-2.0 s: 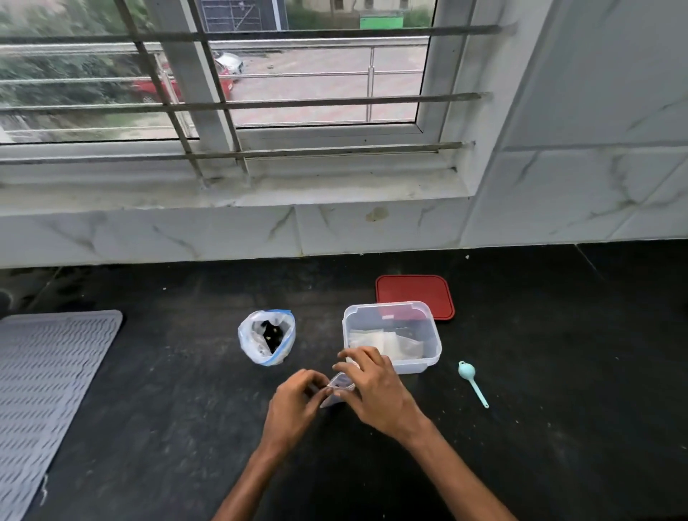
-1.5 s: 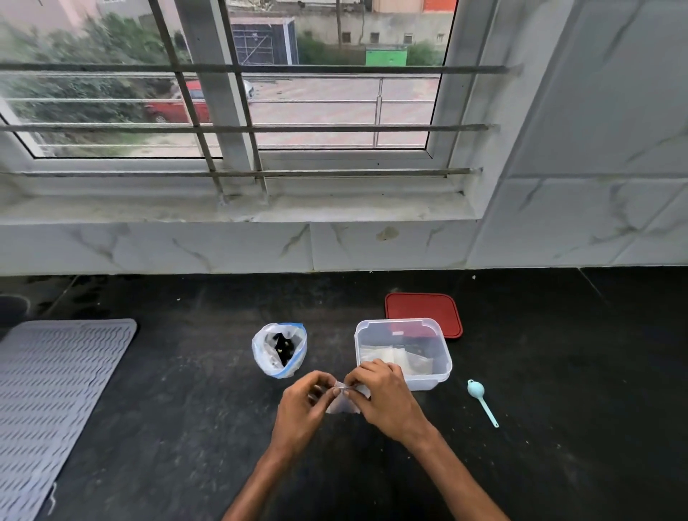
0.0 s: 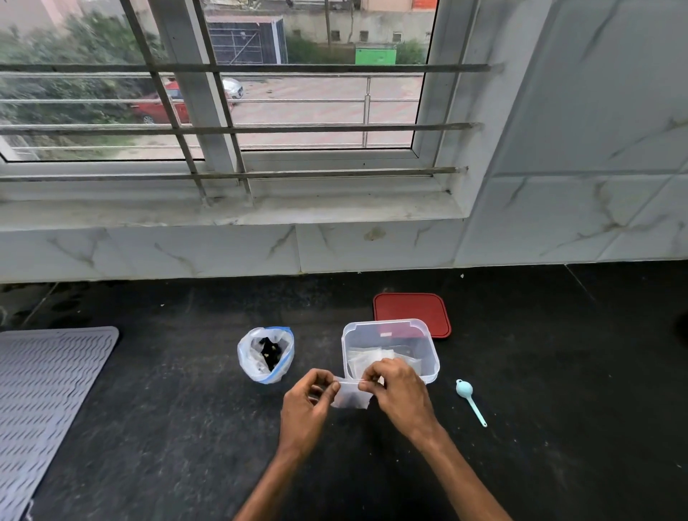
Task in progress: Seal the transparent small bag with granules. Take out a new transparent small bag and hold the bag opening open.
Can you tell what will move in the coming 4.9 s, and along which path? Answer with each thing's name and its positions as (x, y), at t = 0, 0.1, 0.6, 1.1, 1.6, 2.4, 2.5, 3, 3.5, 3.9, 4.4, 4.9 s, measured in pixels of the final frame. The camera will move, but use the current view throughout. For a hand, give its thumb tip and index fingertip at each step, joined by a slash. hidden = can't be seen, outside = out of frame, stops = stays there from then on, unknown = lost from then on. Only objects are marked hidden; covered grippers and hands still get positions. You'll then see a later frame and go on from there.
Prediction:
small transparent zip bag: (350, 394) (356, 399) (367, 382) (375, 385) (372, 380) (374, 419) stops
small transparent zip bag: hidden hidden hidden hidden hidden (350, 315) (338, 321) (322, 333) (318, 337) (324, 335) (315, 347) (314, 361)
left hand: (338, 387)/(337, 388) (343, 393)/(343, 393) (354, 375)/(357, 372) (361, 381)/(354, 365) (361, 362)/(347, 366) (354, 321)/(348, 333) (349, 321)/(343, 333) (320, 336)/(320, 341) (311, 342)/(309, 351) (310, 349)/(313, 356) (311, 350)/(312, 356) (308, 360)/(304, 363)
right hand: (359, 383)/(363, 381) (368, 389)/(367, 386) (390, 381)/(381, 380) (379, 335)/(379, 336) (372, 348)/(374, 335) (356, 320)/(360, 311) (348, 330)/(350, 325) (324, 336)/(325, 334) (313, 352)/(318, 350) (313, 356)/(316, 351) (311, 361)/(309, 360) (322, 352)/(322, 351)

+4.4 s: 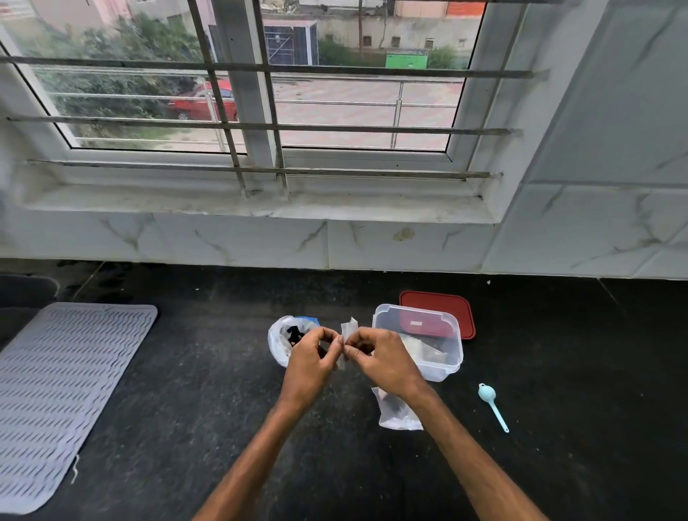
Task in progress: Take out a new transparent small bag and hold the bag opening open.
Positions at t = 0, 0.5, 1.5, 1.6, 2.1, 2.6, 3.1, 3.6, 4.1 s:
small transparent zip bag: (347, 336) (345, 349) (347, 359) (343, 357) (337, 361) (333, 360) (343, 363) (351, 372) (350, 379)
left hand: (343, 339)/(343, 344) (339, 348)/(335, 351) (364, 373)/(355, 340) (356, 368)/(352, 345) (361, 365)/(347, 344) (353, 362)/(342, 345) (360, 371)/(355, 343) (367, 378)/(365, 356) (371, 377)/(355, 364)
right hand: (343, 349)/(341, 348) (353, 341)/(354, 340) (348, 351)/(351, 343) (342, 353)/(346, 352) (342, 380)/(338, 360) (347, 382)/(336, 372) (356, 376)/(339, 361) (366, 401)/(357, 384) (393, 423)/(393, 394)

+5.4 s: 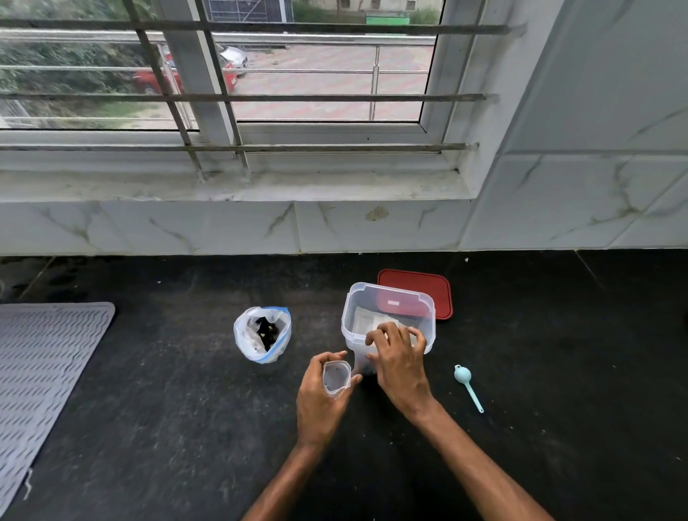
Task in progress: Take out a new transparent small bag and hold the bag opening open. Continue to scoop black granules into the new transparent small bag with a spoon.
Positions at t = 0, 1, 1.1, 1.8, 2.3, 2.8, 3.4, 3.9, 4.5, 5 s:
small transparent zip bag: (364, 360) (364, 347) (365, 345) hidden hidden hidden hidden hidden hidden hidden
small transparent zip bag: (337, 377) (363, 371) (363, 369) (364, 375) stops
light blue plastic spoon: (468, 386) (468, 386) (468, 386) (465, 379) (464, 375) (377, 316) (261, 375) (267, 378) (274, 369) (375, 337)
blue-rimmed bag of black granules: (262, 333) (262, 333) (262, 333) (262, 333) (262, 333) (262, 333) (251, 381) (260, 381) (261, 373) (247, 374)
left hand: (362, 378)/(340, 356) (374, 398)/(348, 353) (375, 398)/(350, 355) (369, 388)/(338, 347) (318, 358)/(303, 334) (256, 343)/(227, 352) (253, 390)/(241, 393) (255, 399)/(262, 392) (248, 382)/(225, 363) (366, 374)/(363, 344)
right hand: (372, 357)/(370, 342) (379, 350)/(382, 348) (377, 346)/(381, 343) (413, 334)/(420, 334) (462, 380)/(470, 370) (369, 321)/(368, 302) (276, 370)/(277, 371) (279, 386)/(275, 396) (284, 375)/(282, 379) (384, 344)/(380, 344)

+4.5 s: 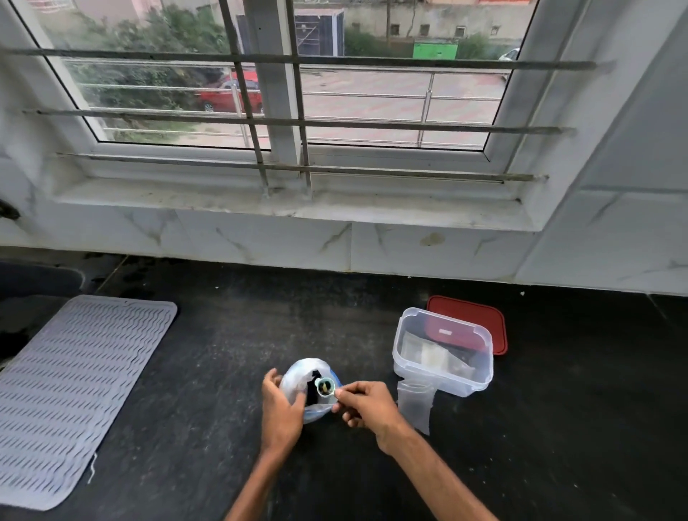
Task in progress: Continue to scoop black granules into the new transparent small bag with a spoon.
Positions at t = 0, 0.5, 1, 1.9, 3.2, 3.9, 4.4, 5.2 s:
small transparent zip bag: (415, 405) (415, 405) (430, 412) (422, 402) (422, 402) (422, 402) (422, 402) (427, 405)
light blue plastic spoon: (329, 388) (440, 369) (448, 390) (424, 373) (311, 396) (317, 388) (324, 392) (447, 378)
left hand: (298, 397)/(276, 375) (421, 405)/(418, 373) (425, 408)/(426, 400) (378, 376)/(371, 364) (299, 398)/(293, 392) (292, 403)/(289, 393) (294, 398)/(280, 387) (419, 398)/(421, 380)
right hand: (338, 395)/(335, 398) (444, 376)/(439, 376) (444, 391)/(446, 391) (423, 377)/(423, 375) (324, 402)/(317, 404) (324, 390)/(325, 396) (335, 397)/(330, 400) (452, 383)/(449, 382)

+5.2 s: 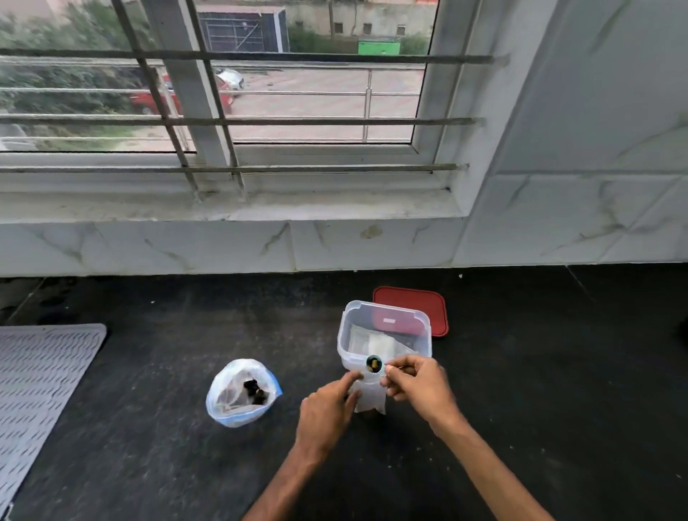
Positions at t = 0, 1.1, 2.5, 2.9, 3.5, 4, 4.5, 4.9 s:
light blue plastic spoon: (377, 365) (373, 369) (264, 388) (261, 389) (269, 386) (279, 375) (375, 369) (378, 382)
left hand: (360, 389)/(362, 370) (351, 392)/(348, 370) (247, 416)/(256, 398) (242, 405)/(244, 397) (246, 396)/(237, 393) (223, 385)/(195, 377) (359, 390)/(362, 379) (362, 396)/(366, 385)
right hand: (389, 369)/(386, 369) (376, 371)/(375, 370) (265, 394)/(266, 400) (271, 390)/(266, 395) (269, 392)/(269, 389) (288, 379)/(285, 381) (385, 373)/(383, 374) (380, 391)/(379, 381)

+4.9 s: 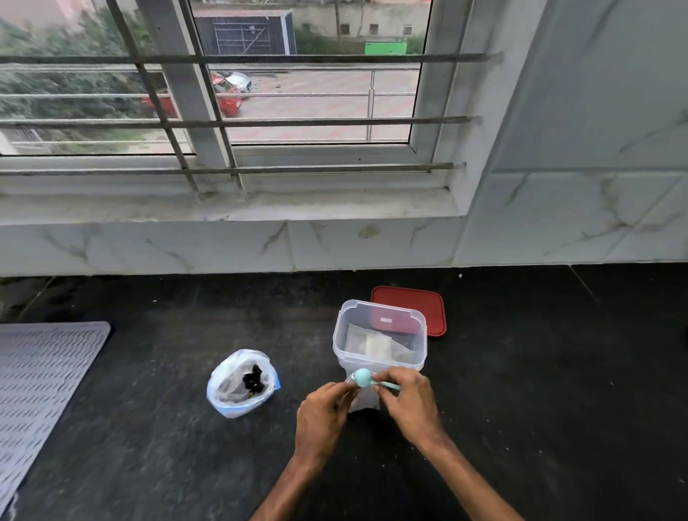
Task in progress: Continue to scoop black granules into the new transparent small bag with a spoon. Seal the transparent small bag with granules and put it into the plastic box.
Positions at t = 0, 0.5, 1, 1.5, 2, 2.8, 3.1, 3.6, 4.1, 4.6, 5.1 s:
small transparent zip bag: (364, 396) (360, 389) (360, 388) (360, 388) (352, 393) (346, 389) (345, 384) (343, 388) (352, 387) (362, 391) (364, 385)
light blue plastic spoon: (372, 380) (389, 360) (456, 380) stops
left hand: (355, 395)/(360, 383) (352, 396)/(352, 372) (436, 385)/(440, 379) (331, 389)/(329, 372) (337, 391)/(335, 389) (335, 383)/(332, 379) (332, 381)/(329, 377) (330, 381)/(329, 379) (341, 386)/(337, 373) (362, 405)/(352, 398) (364, 398)/(349, 371)
right hand: (374, 390)/(373, 379) (396, 370)/(395, 362) (457, 387)/(457, 390) (382, 374)/(383, 369) (338, 398)/(341, 376) (333, 381)/(336, 376) (334, 378)/(338, 373) (339, 381)/(343, 372) (354, 383)/(359, 377) (371, 379)/(375, 378) (378, 363)/(381, 359)

